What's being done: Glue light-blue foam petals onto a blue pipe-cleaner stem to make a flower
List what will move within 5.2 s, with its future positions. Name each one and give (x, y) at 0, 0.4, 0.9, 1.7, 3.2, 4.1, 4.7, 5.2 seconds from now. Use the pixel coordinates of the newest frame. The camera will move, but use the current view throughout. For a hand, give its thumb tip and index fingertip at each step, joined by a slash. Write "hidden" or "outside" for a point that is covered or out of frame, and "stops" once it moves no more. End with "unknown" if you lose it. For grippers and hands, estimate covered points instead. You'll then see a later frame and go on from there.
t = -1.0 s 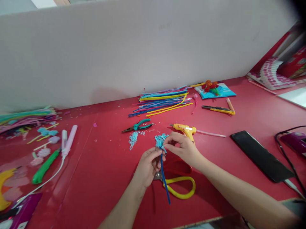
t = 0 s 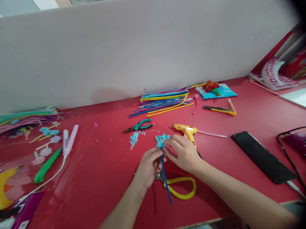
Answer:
light-blue foam flower on blue pipe-cleaner stem: (163, 162) (162, 161) (162, 161) (163, 161) (164, 163) (166, 162) (166, 162) (158, 154)
right hand: (167, 148)/(164, 146) (167, 148)/(164, 144) (166, 149)/(164, 144) (167, 149)/(164, 143) (171, 150)/(168, 150) (170, 155)/(168, 153) (170, 155)/(168, 152) (170, 159)/(169, 156)

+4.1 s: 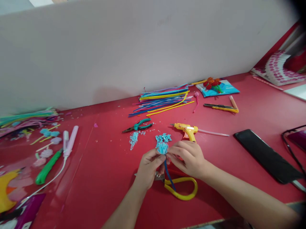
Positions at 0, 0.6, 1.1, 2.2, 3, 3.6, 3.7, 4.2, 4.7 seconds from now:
light-blue foam flower on blue pipe-cleaner stem: (165, 163) (166, 163) (158, 155) (165, 165) (165, 164) (160, 160) (159, 160) (157, 157) (159, 160)
yellow hot glue gun: (188, 130) (188, 130) (188, 130) (188, 130) (188, 130) (187, 130) (187, 130) (181, 125) (184, 135)
left hand: (165, 155)/(165, 158) (166, 156)/(167, 159) (159, 155)/(162, 156) (165, 157)/(166, 160) (165, 157)/(167, 160) (158, 150)/(159, 152) (158, 149)/(159, 151) (154, 145)/(157, 148) (156, 147)/(158, 150)
right hand: (170, 156)/(167, 154) (170, 156)/(168, 153) (170, 160)/(168, 158) (171, 153)/(166, 150) (171, 153)/(167, 151) (187, 133)/(194, 134) (188, 134)/(195, 138) (184, 133)/(181, 134) (179, 142)/(178, 144)

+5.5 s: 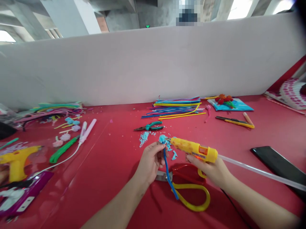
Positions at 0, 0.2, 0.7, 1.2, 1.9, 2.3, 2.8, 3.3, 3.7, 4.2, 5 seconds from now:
light-blue foam flower on blue pipe-cleaner stem: (165, 158) (165, 159) (166, 160) (166, 160) (166, 160) (166, 160) (165, 159) (169, 157) (195, 183) (182, 171) (190, 182)
yellow hot glue gun: (197, 152) (195, 152) (194, 154) (194, 154) (192, 157) (192, 156) (193, 156) (196, 145) (192, 134) (180, 133) (187, 139)
left hand: (164, 145)/(164, 151) (165, 145)/(164, 151) (164, 145)/(164, 152) (164, 145)/(164, 152) (164, 145)/(164, 151) (164, 144)/(165, 150) (164, 145)/(164, 150) (167, 146)/(167, 148) (197, 174)/(199, 178) (183, 162)/(185, 167) (196, 178)/(198, 183)
right hand: (187, 157)/(187, 159) (187, 158)/(185, 158) (185, 158)/(192, 165) (185, 159)/(191, 165) (184, 159)/(194, 167) (183, 160)/(191, 166) (184, 159)/(191, 166) (191, 149)/(185, 152) (196, 138)/(179, 148) (203, 139)/(203, 137) (187, 148)/(178, 148)

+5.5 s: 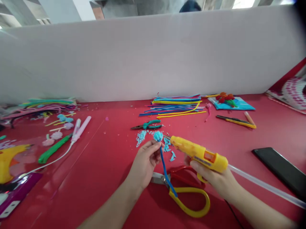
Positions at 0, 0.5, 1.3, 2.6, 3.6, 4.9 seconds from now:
light-blue foam flower on blue pipe-cleaner stem: (162, 157) (164, 160) (165, 160) (165, 161) (161, 158) (169, 164)
yellow hot glue gun: (201, 155) (201, 159) (199, 158) (199, 159) (197, 132) (199, 136)
left hand: (160, 144)/(161, 147) (164, 147)/(164, 149) (164, 146)/(164, 150) (164, 146)/(164, 150) (159, 143)/(161, 145) (169, 150)/(172, 152)
right hand: (191, 162)/(187, 161) (189, 165)/(190, 171) (190, 164)/(189, 165) (189, 165)/(188, 166) (194, 138)/(194, 138) (179, 157)/(177, 158)

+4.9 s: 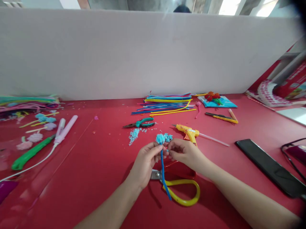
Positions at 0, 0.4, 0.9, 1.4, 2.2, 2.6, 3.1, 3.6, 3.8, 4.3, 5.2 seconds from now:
light-blue foam flower on blue pipe-cleaner stem: (162, 160) (164, 160) (163, 168) (163, 170) (163, 170) (164, 170) (163, 152) (166, 157) stops
small light-blue foam petal: (167, 151) (171, 149) (174, 149) (173, 151) (173, 151) (173, 152) (171, 151) (175, 150) stops
left hand: (162, 146)/(165, 148) (164, 147)/(167, 150) (169, 155)/(170, 160) (169, 158)/(171, 162) (170, 159)/(172, 162) (170, 160)/(171, 163) (158, 157)/(165, 156) (158, 159)/(167, 158) stops
right hand: (171, 153)/(170, 154) (172, 150)/(171, 150) (178, 147)/(177, 149) (177, 150)/(177, 152) (178, 151)/(177, 152) (178, 151)/(177, 154) (179, 155)/(180, 157) (179, 161)/(179, 164) (180, 160)/(180, 164) (178, 160)/(179, 164) (176, 157)/(179, 163)

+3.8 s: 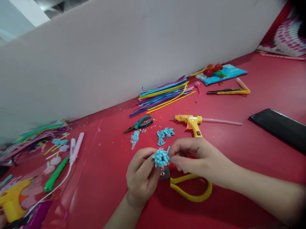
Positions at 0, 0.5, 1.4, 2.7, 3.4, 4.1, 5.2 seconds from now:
light-blue foam flower on blue pipe-cleaner stem: (161, 160) (161, 161) (161, 159) (154, 157) (153, 157) stops
yellow hot glue gun: (192, 122) (192, 122) (192, 122) (191, 122) (188, 113) (185, 142) (185, 142)
left hand: (156, 162)/(162, 159) (156, 163)/(162, 160) (158, 162)/(163, 161) (151, 146)/(152, 150) (149, 143)/(153, 146) (147, 144)/(149, 148) (147, 143)/(149, 148)
right hand: (174, 162)/(175, 166) (172, 162)/(174, 167) (171, 159)/(175, 165) (187, 128)/(201, 133) (183, 129)/(181, 123) (176, 154)/(170, 149) (174, 153)/(173, 152)

